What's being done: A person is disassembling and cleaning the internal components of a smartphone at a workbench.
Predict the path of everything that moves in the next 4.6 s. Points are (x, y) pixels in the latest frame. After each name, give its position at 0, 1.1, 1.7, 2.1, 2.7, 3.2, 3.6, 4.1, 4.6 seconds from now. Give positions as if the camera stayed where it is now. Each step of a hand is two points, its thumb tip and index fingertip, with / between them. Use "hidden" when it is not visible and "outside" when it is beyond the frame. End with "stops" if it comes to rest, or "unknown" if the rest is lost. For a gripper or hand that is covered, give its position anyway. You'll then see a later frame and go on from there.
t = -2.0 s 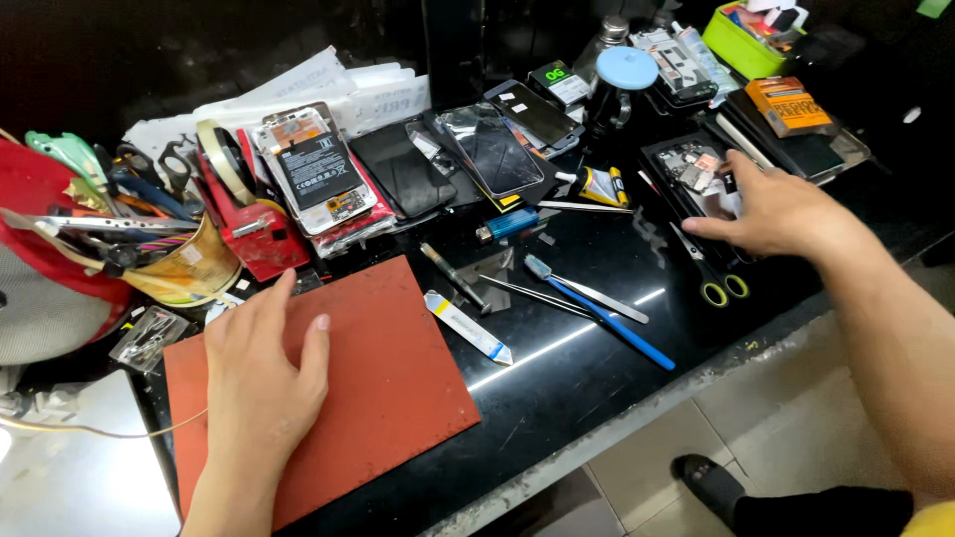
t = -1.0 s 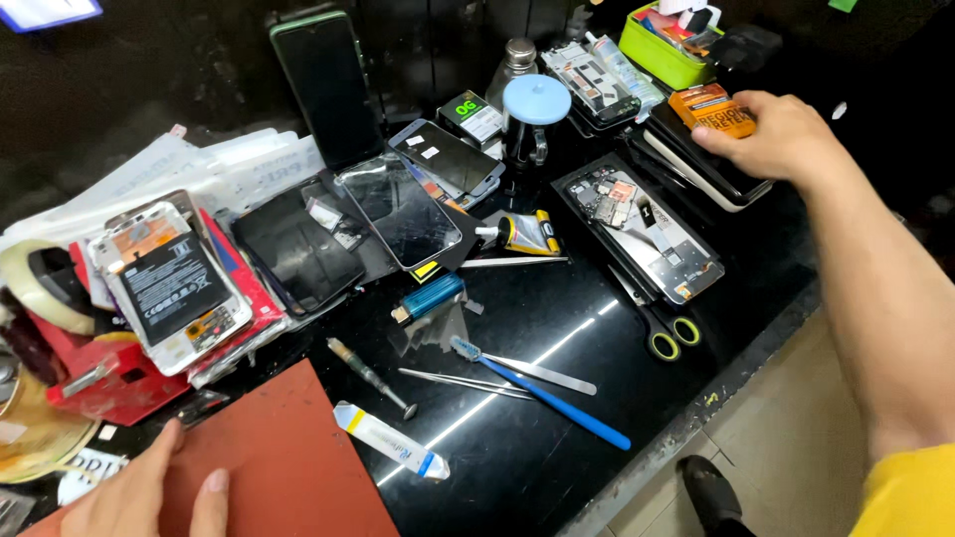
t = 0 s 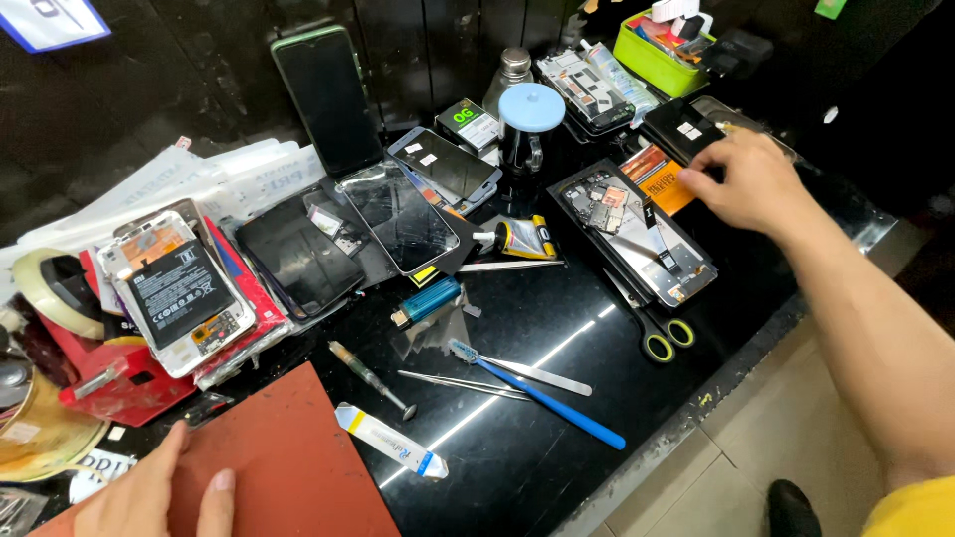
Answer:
small orange box: (661, 179) (647, 169) (636, 119) (426, 145) stops
smartphone body with exposed internals: (689, 134) (689, 134) (689, 134) (689, 134) (689, 134) (689, 134) (695, 143) (697, 147) (610, 155)
left hand: (223, 477)/(174, 418) (231, 494)/(186, 433) (238, 490)/(194, 431) (235, 490)/(188, 430) (248, 485)/(201, 424) (246, 483)/(203, 425) (233, 485)/(189, 423) (235, 490)/(189, 429) (226, 513)/(179, 448)
right hand: (681, 172)/(695, 172) (666, 198)/(634, 144) (651, 120)/(635, 93) (435, 139)/(433, 109) (510, 203)/(505, 173) (701, 200)/(697, 188) (666, 173)/(703, 110) (671, 173)/(712, 123) (609, 170)/(595, 138)

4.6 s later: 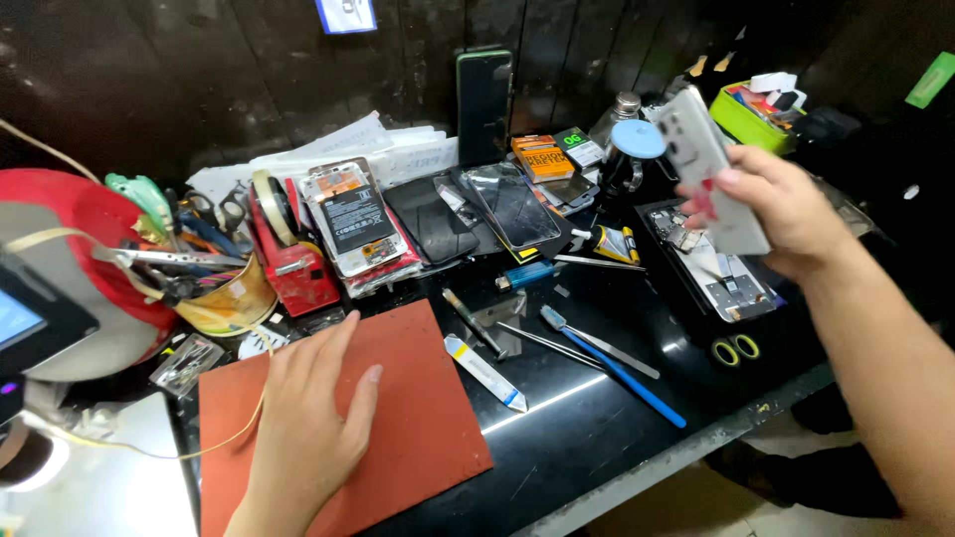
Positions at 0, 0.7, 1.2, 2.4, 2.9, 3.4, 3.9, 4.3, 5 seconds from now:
smartphone body with exposed internals: (716, 172) (383, 324) (392, 331) (440, 297) (373, 356) (240, 345) (255, 346) (189, 342) (190, 346)
phone back cover: (707, 172) (383, 319) (368, 337) (348, 379) (344, 345) (344, 345) (344, 345) (344, 345) (259, 464)
small precision screwdriver: (473, 322) (473, 322) (473, 322) (473, 322) (473, 322) (473, 322) (448, 291) (395, 364) (291, 429)
left hand: (375, 373)/(357, 314) (416, 418)/(368, 321) (385, 435)/(359, 332) (319, 388)/(333, 351) (358, 364)/(363, 332) (208, 348)/(270, 312) (158, 357)/(293, 313) (98, 365)/(249, 314) (123, 359)/(257, 322)
right hand: (714, 181)/(702, 160) (393, 337)/(399, 289) (392, 344)/(385, 300) (458, 289)/(436, 271) (408, 335)/(380, 312) (487, 278)/(489, 267) (462, 312)/(455, 289) (398, 371)/(393, 369) (283, 490)/(315, 416)

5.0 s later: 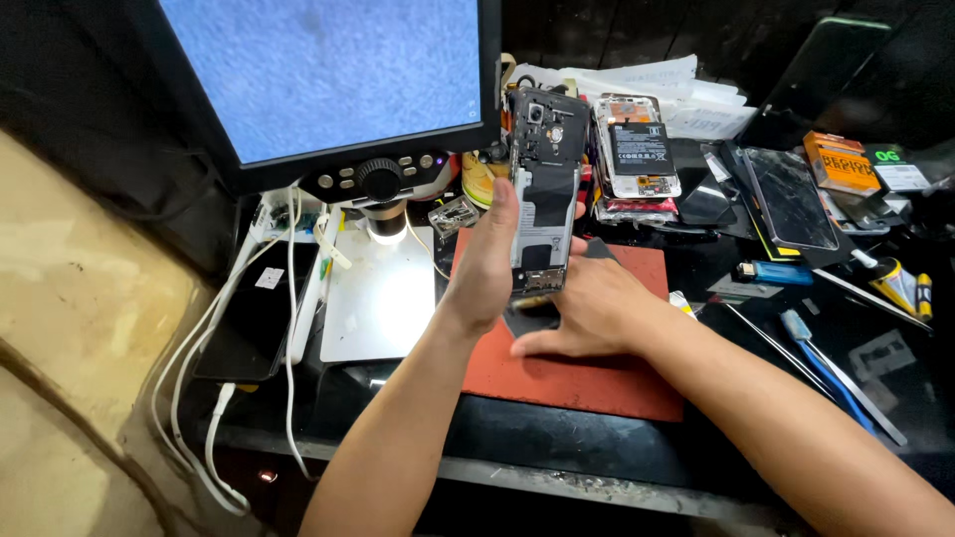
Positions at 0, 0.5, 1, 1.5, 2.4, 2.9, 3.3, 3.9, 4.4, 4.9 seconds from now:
smartphone body with exposed internals: (545, 194) (554, 202) (617, 265) (620, 256) (574, 191) (582, 225) (603, 235) (632, 231) (621, 230) (620, 231)
phone back cover: (540, 310) (622, 323) stops
small precision screwdriver: (534, 303) (648, 286) (703, 335) (717, 318) (663, 243) (666, 257) (676, 254) (682, 262) (660, 251) (661, 254)
left hand: (501, 182)/(572, 202) (505, 181)/(587, 202) (569, 222)/(639, 264) (567, 214)/(643, 262) (594, 236)/(540, 169) (543, 205)/(593, 207) (571, 219)/(610, 240) (612, 239)/(628, 234) (603, 241)/(621, 247) (601, 242)/(617, 266)
right hand: (514, 345)/(543, 304) (639, 293)/(624, 273) (664, 293)/(661, 243) (680, 286)/(674, 238) (666, 275)/(663, 214) (658, 267)/(664, 249) (679, 259)/(671, 249) (667, 266)/(672, 244) (689, 253)/(668, 239) (672, 260)/(672, 227)

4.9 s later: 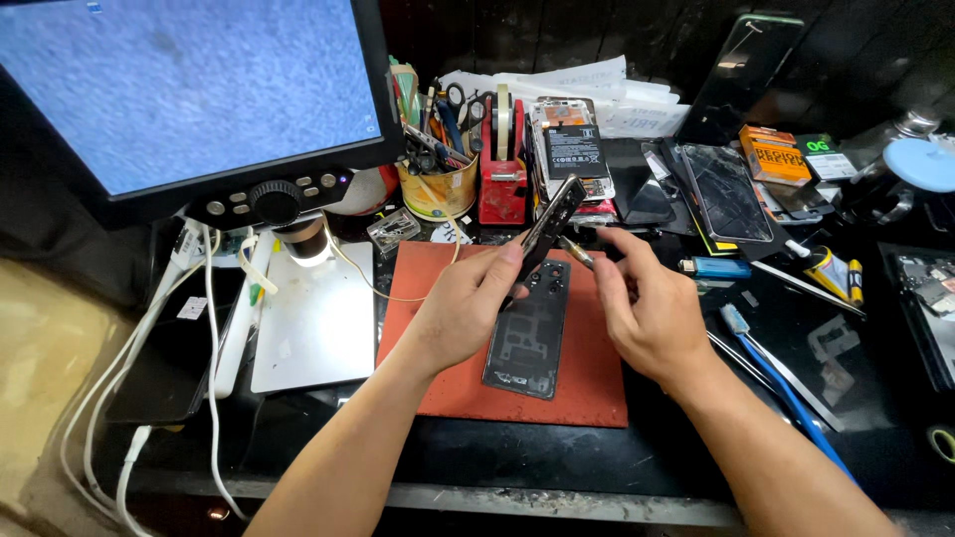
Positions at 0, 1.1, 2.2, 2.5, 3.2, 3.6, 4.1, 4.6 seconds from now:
smartphone body with exposed internals: (543, 239) (542, 243) (532, 249) (527, 254) (536, 256) (537, 252) (535, 253) (531, 257)
left hand: (522, 251)/(546, 274) (525, 250)/(537, 299) (520, 237)/(536, 303) (518, 234)/(535, 294) (531, 242)/(546, 296) (531, 245)/(540, 305) (526, 244)/(536, 306) (521, 238)/(537, 297)
right hand: (600, 264)/(598, 231) (602, 263)/(599, 239) (600, 268)/(593, 236) (594, 265)/(584, 252) (587, 271)/(587, 253) (578, 278)/(582, 256) (603, 264)/(588, 251) (597, 272)/(596, 237)

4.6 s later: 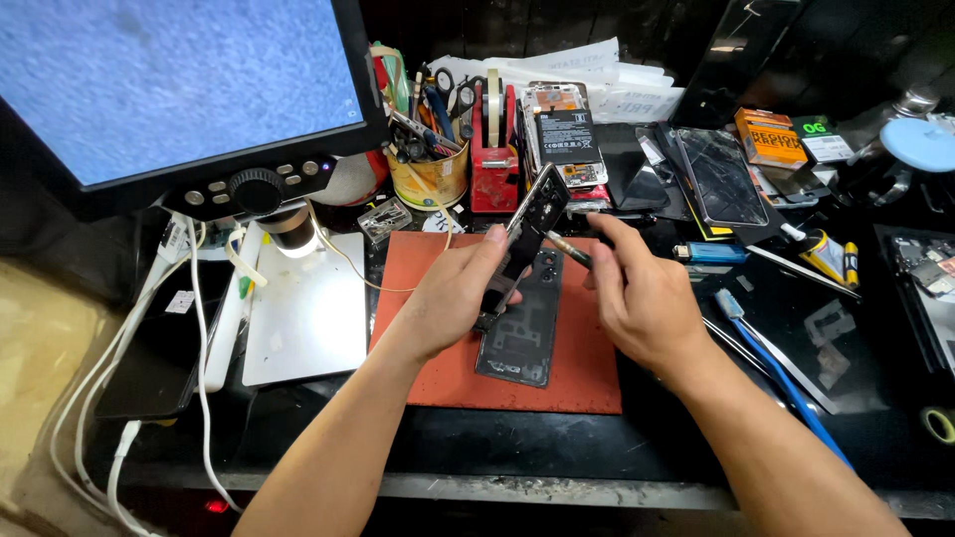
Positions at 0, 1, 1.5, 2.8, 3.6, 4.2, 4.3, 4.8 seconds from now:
small precision screwdriver: (575, 254) (588, 240) (591, 237) (611, 243) (600, 247) (595, 245) (582, 233) (597, 245)
left hand: (512, 225)/(529, 286) (488, 210)/(534, 261) (484, 206)/(535, 254) (502, 232)/(532, 293) (508, 241)/(525, 295) (504, 234)/(517, 287) (508, 230)/(521, 286) (511, 236)/(524, 291)
right hand: (590, 259)/(589, 224) (599, 249)/(593, 230) (622, 238)/(601, 230) (600, 244)/(598, 230) (593, 253)/(599, 229) (585, 255)/(592, 228) (601, 242)/(594, 223) (591, 249)/(595, 223)

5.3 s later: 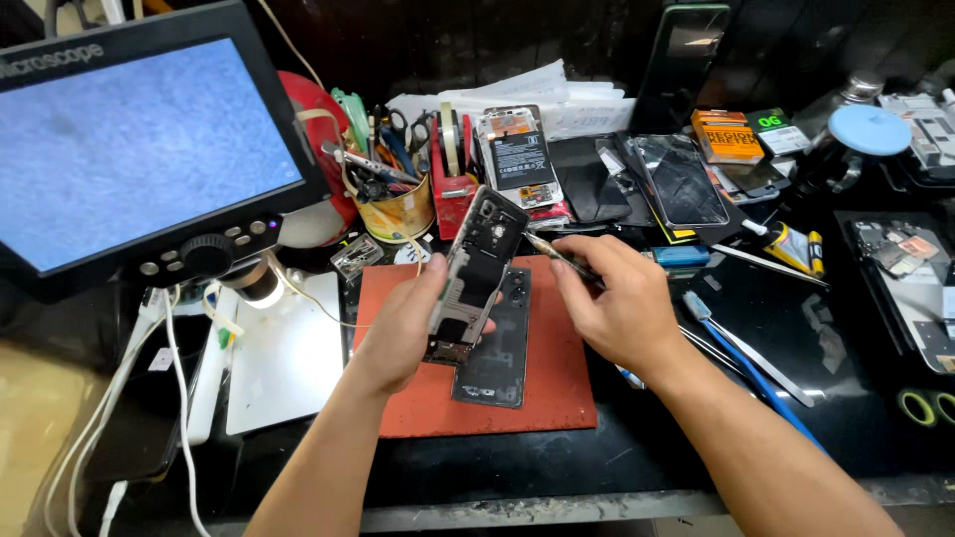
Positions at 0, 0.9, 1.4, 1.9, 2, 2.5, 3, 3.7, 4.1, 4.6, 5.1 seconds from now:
left hand: (458, 263)/(505, 300) (429, 253)/(495, 284) (438, 258)/(494, 292) (462, 286)/(491, 313) (461, 286)/(493, 305) (459, 287)/(494, 300) (460, 284)/(493, 312) (452, 270)/(496, 302) (450, 272)/(496, 301) (458, 284)/(496, 312) (465, 287)/(492, 309)
right hand: (558, 262)/(551, 246) (576, 250)/(564, 242) (577, 247)/(567, 241) (562, 260)/(557, 247) (557, 260)/(555, 241) (570, 251)/(565, 237) (556, 267)/(562, 237) (561, 256)/(554, 245) (569, 251)/(562, 236) (555, 260)/(552, 246) (549, 262)/(545, 246)

